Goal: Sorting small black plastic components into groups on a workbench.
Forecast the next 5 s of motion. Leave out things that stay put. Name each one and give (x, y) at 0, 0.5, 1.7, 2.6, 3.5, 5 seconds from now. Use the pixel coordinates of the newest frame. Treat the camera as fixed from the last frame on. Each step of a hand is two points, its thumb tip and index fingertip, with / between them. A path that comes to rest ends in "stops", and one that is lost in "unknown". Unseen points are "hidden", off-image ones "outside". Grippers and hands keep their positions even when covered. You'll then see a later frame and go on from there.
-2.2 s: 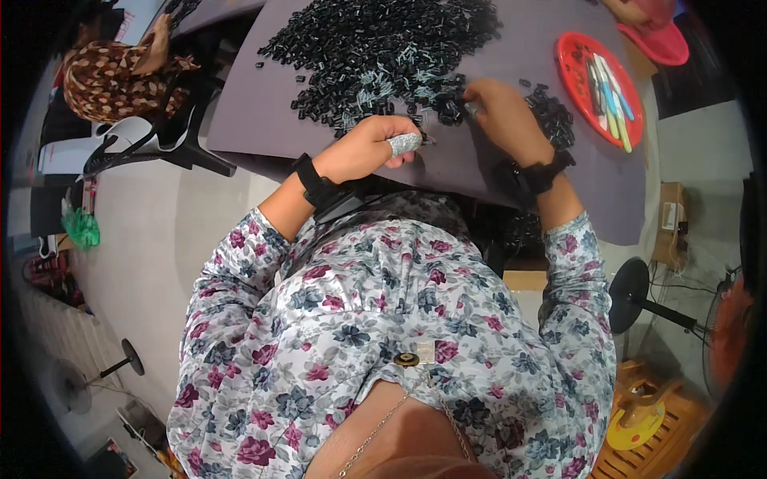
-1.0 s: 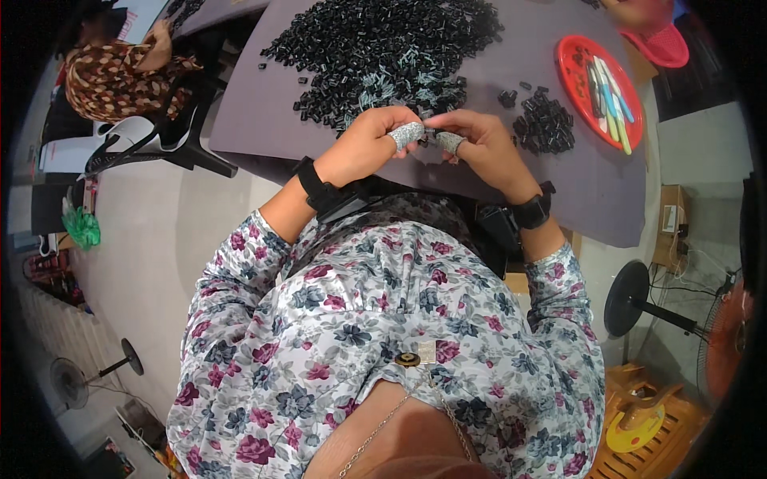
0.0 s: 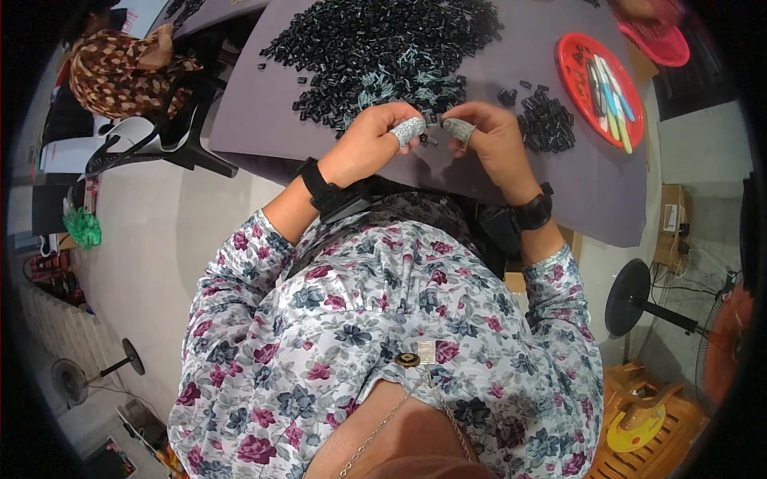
small black plastic clip: (441, 123) (432, 132) (432, 145) hidden hidden hidden
left hand: (414, 128)/(424, 130) (418, 132)/(424, 133) (410, 142)/(426, 146) (427, 171)/(429, 183) (427, 125)/(457, 116) (379, 123)/(399, 111)
right hand: (451, 125)/(442, 118) (444, 136)/(435, 128) (437, 158)/(425, 132) (427, 185)/(439, 172) (520, 128)/(517, 112) (439, 143)/(439, 136)

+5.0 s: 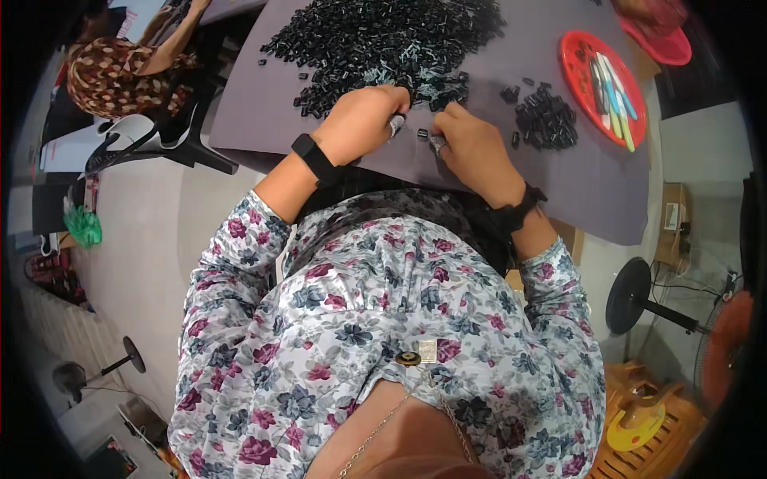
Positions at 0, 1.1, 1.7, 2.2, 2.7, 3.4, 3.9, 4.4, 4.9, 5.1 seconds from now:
left hand: (379, 120)/(400, 108) (374, 116)/(394, 103) (386, 119)/(401, 108) (386, 130)/(405, 120) (390, 130)/(407, 119) (362, 114)/(390, 94) (364, 134)/(388, 118) (372, 139)/(395, 125) (385, 127)/(401, 117) (394, 128)/(411, 121)
right hand: (441, 140)/(440, 133) (454, 136)/(448, 126) (459, 127)/(453, 122) (455, 126)/(448, 116) (457, 124)/(447, 108) (461, 124)/(454, 112) (462, 125)/(457, 118) (468, 124)/(460, 117) stops

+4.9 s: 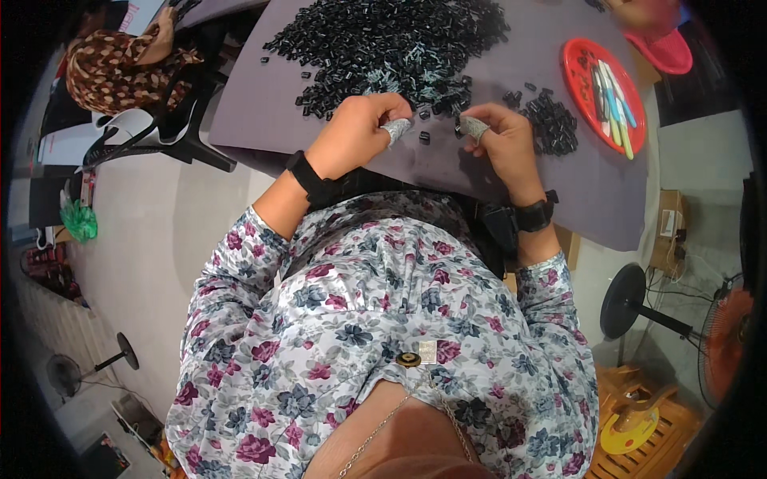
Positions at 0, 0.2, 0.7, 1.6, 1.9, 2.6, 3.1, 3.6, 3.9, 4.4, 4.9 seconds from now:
small black plastic clip: (458, 125) (457, 126) (452, 127) (436, 124) (436, 124) (439, 126) (440, 124) (435, 130) (441, 128) (440, 121) (438, 114)
left hand: (387, 129)/(404, 119) (396, 130)/(413, 124) (416, 131)/(428, 126) (425, 128)/(435, 124) (419, 131)/(429, 127) (420, 132)/(432, 126) (415, 131)/(429, 128) (417, 135)/(432, 135) (421, 133)/(429, 133) (414, 119)/(430, 114) (420, 120)/(438, 114)
right hand: (468, 123)/(461, 118) (467, 124)/(458, 116) (456, 129)/(454, 121) (444, 128)/(434, 119) (443, 130)/(434, 127) (444, 136)/(443, 129) (450, 138)/(445, 122) (456, 143)/(442, 127) (455, 146)/(448, 133) (469, 124)/(457, 115) (455, 122)/(450, 119)

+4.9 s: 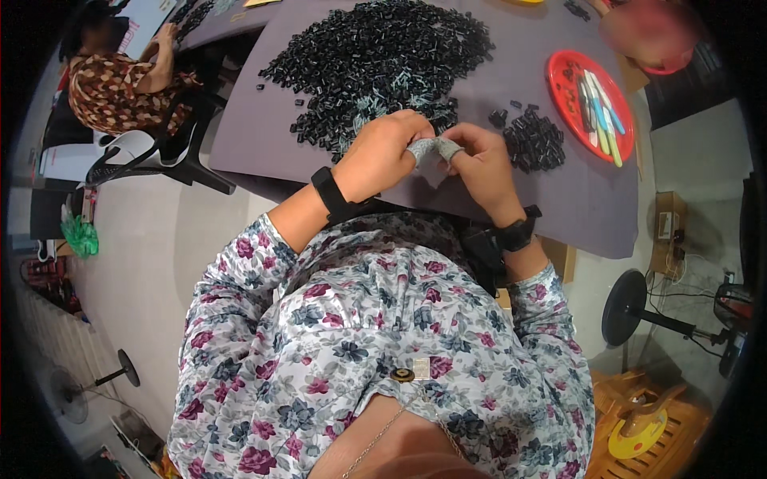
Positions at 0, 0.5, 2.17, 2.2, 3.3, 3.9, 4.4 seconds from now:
left hand: (409, 146)/(426, 139) (405, 131)/(422, 129) (414, 133)/(426, 127) (414, 132)/(427, 126) (410, 129)/(418, 131) (418, 140)/(423, 139) (401, 131)/(409, 136)
right hand: (443, 146)/(437, 143) (456, 148)/(452, 139) (442, 144)/(435, 141) (444, 143)/(437, 140) (438, 145)/(434, 145) (436, 150)/(429, 147) (427, 141)/(420, 135)

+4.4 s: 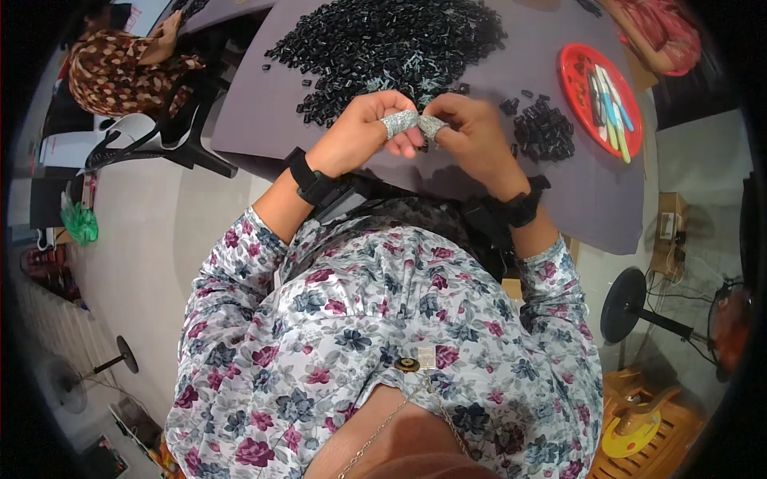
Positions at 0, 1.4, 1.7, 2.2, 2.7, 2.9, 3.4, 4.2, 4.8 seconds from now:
small black plastic clip: (419, 116) (422, 138) (424, 137) (429, 137) (431, 135) (433, 132) (432, 127) (426, 116) hidden
left hand: (407, 114)/(415, 120) (408, 134)/(417, 137) (407, 134)/(418, 137) (416, 132)/(428, 131) (418, 128)/(427, 126) (421, 123)/(430, 121) (419, 117)/(429, 115) (419, 128)/(429, 109) (419, 177)/(440, 155)
right hand: (434, 125)/(427, 119) (440, 148)/(423, 136) (444, 146)/(430, 136) (445, 146)/(436, 140) (443, 145)/(437, 137) (441, 142)/(440, 136) (441, 135)/(446, 133) (431, 153)/(436, 130) (418, 191)/(428, 177)

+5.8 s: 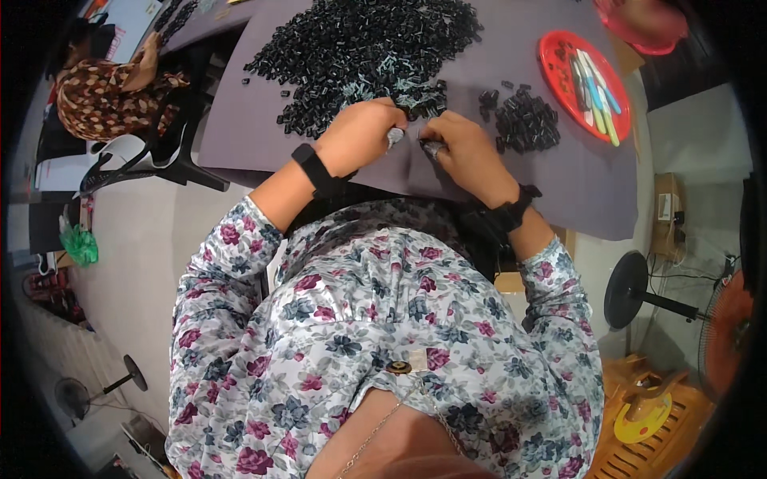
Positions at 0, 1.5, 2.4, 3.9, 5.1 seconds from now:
left hand: (379, 135)/(400, 124) (364, 132)/(376, 124) (372, 136)/(387, 124) (364, 120)/(384, 110) (384, 127)/(396, 118)
right hand: (438, 143)/(427, 132) (428, 123)/(411, 113) (436, 129)/(438, 118) (448, 150)/(441, 137) (422, 137)/(417, 119)

